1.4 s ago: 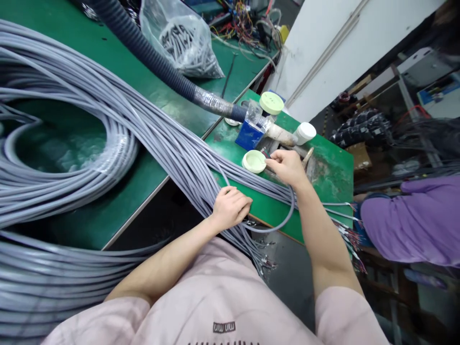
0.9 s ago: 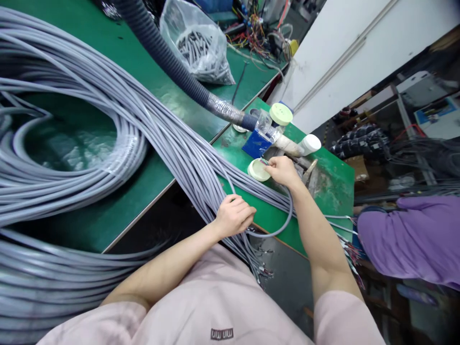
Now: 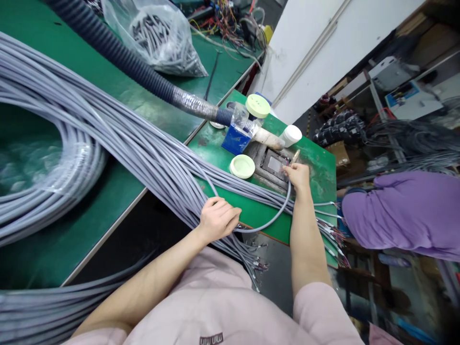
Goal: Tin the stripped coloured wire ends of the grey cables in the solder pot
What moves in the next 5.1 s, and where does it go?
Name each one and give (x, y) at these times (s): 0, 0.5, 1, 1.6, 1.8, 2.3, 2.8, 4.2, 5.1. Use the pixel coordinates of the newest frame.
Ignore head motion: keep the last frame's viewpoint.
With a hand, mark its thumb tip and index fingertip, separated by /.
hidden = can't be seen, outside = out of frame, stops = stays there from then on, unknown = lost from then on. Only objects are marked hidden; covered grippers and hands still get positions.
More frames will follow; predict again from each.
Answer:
grey cable with stripped coloured ends: (277, 216) (279, 216) (282, 270) (300, 218) (303, 248) (255, 248) (244, 293) (258, 282) (276, 249)
left hand: (237, 213)/(240, 212) (237, 213)/(240, 213) (254, 213)/(255, 211) (283, 210)/(279, 208) (276, 241)/(270, 239) (254, 220)/(251, 223) (261, 229)/(252, 227) (260, 234)/(253, 235) (240, 211)/(240, 212)
right hand: (284, 167)/(287, 173) (288, 165)/(289, 172) (310, 267)/(313, 284) (296, 236)/(281, 224) (360, 259)/(345, 241) (252, 253)/(244, 251) (251, 243)/(245, 250) (258, 231)/(250, 228) (264, 176)/(266, 187)

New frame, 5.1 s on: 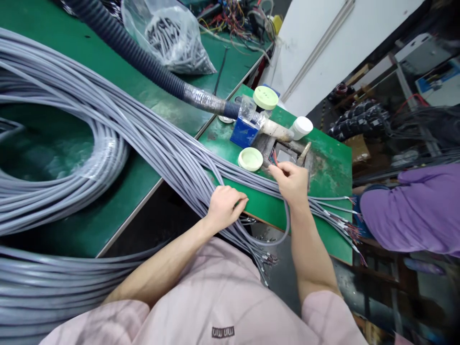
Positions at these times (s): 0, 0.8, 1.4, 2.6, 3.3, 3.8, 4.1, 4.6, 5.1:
grey cable with stripped coloured ends: (283, 237) (281, 222) (289, 214) (289, 215) (290, 215) (270, 264) (260, 274) (256, 271) (255, 269)
left hand: (247, 201)/(247, 202) (245, 204)/(246, 203) (245, 202)/(246, 202) (246, 202)/(247, 202) (246, 202)/(246, 202) (262, 208)/(259, 200) (267, 209)/(263, 205) (266, 217)/(266, 215) (271, 220)/(270, 229)
right hand: (271, 166)/(273, 177) (263, 153)/(265, 161) (300, 157)/(297, 163) (296, 158)/(294, 161) (296, 157)/(294, 162) (274, 193)/(276, 206) (263, 202)/(266, 217) (269, 217)/(267, 202) (276, 216)/(270, 207)

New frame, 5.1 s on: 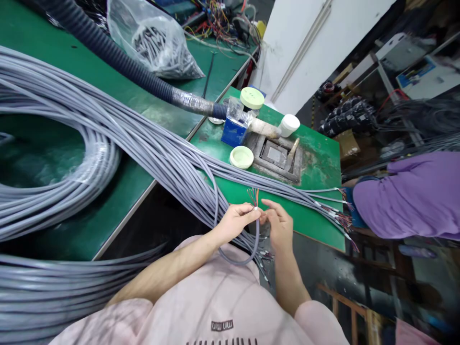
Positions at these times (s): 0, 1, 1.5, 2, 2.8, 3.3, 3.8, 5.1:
grey cable with stripped coloured ends: (249, 260) (246, 264) (245, 267) (243, 266) (240, 262) (271, 257) (305, 204) (305, 188)
left hand: (262, 212)/(263, 221) (267, 226)/(265, 233) (265, 230)/(262, 229) (252, 224)/(255, 225) (241, 204)/(244, 207) (238, 193)/(243, 194) (236, 194)/(238, 190) (236, 194)/(240, 190)
right hand: (267, 209)/(262, 201) (285, 193)/(282, 198) (264, 197)/(265, 204) (247, 203)/(246, 204) (253, 215)/(245, 210) (262, 205)/(259, 194) (276, 149)/(269, 146) (283, 139)/(277, 139)

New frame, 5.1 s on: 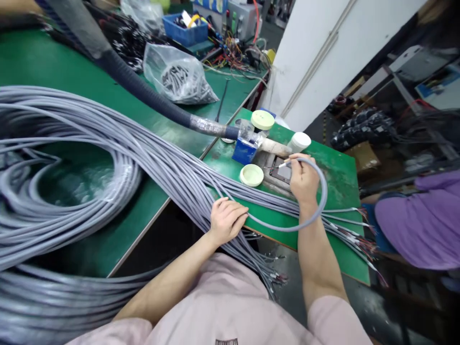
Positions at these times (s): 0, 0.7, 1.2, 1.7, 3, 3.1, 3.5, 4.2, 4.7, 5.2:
grey cable with stripped coloured ends: (318, 213) (319, 197) (322, 198) (292, 267) (242, 297) (242, 297) (242, 297) (242, 298) (282, 304) (298, 212)
left hand: (245, 214)/(249, 211) (245, 214)/(249, 208) (244, 214)/(248, 208) (258, 221)/(264, 219) (251, 226)/(254, 236) (251, 227)/(256, 236) (252, 229)/(257, 236) (249, 225)/(256, 234) (263, 226)/(266, 225) (266, 210)/(267, 204)
right hand: (293, 160)/(287, 160) (307, 159)/(300, 160) (308, 159)/(301, 160) (277, 213)/(269, 204) (239, 257)/(229, 254) (239, 257)/(229, 254) (240, 258)/(229, 256) (240, 259)/(229, 256) (300, 268)/(290, 259) (281, 289)/(274, 273)

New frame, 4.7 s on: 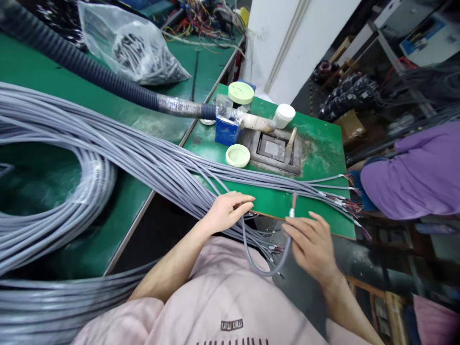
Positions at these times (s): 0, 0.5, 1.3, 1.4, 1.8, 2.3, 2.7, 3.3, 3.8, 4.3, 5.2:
grey cable with stripped coloured ends: (277, 268) (287, 185) hidden hidden hidden hidden hidden hidden hidden hidden hidden
grey cable with stripped coloured ends: hidden hidden (295, 213) (296, 234) (271, 241) (263, 233) (259, 231) (267, 228) (264, 262) (282, 233) (276, 212)
left hand: (253, 203)/(256, 202) (256, 188)/(257, 183) (257, 212)/(255, 211) (259, 216)/(259, 212) (271, 215)/(269, 216) (259, 216)/(258, 210) (249, 202)/(249, 205) (251, 202)/(249, 205) (254, 214)/(255, 202) (241, 204)/(244, 198) (238, 207)/(244, 203)
right hand: (292, 236)/(282, 229) (277, 257)/(270, 245) (358, 206)/(342, 202) (342, 210)/(327, 206) (268, 238)/(257, 240) (257, 231)/(248, 235) (255, 231)/(246, 235) (258, 225)/(254, 206) (262, 214)/(255, 199) (265, 181)/(260, 169) (248, 161)/(242, 155)

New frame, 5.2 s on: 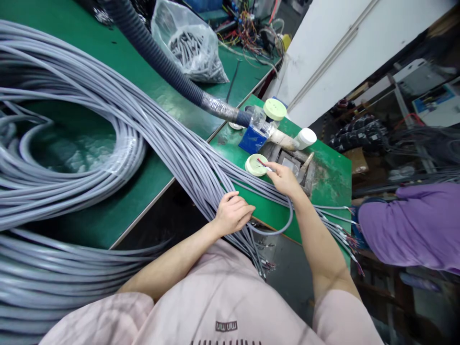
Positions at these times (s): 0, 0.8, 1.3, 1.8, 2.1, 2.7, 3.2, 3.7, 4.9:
grey cable with stripped coloured ends: (285, 227) (297, 220) (297, 218) (298, 219) (298, 217) (303, 241) (285, 275) (266, 279) (262, 269)
left hand: (250, 213)/(256, 211) (252, 211)/(256, 209) (252, 210)/(255, 209) (251, 211)/(256, 209) (252, 210)/(256, 209) (251, 211)/(255, 210) (268, 218)/(269, 216) (277, 216)/(272, 212) (277, 228)/(273, 232)
right hand: (267, 172)/(261, 165) (299, 174)/(295, 167) (297, 174)/(293, 167) (299, 175)/(295, 168) (298, 174)/(293, 168) (303, 196)/(299, 183) (290, 229)/(287, 213) (274, 229)/(273, 213) (298, 206)/(286, 209)

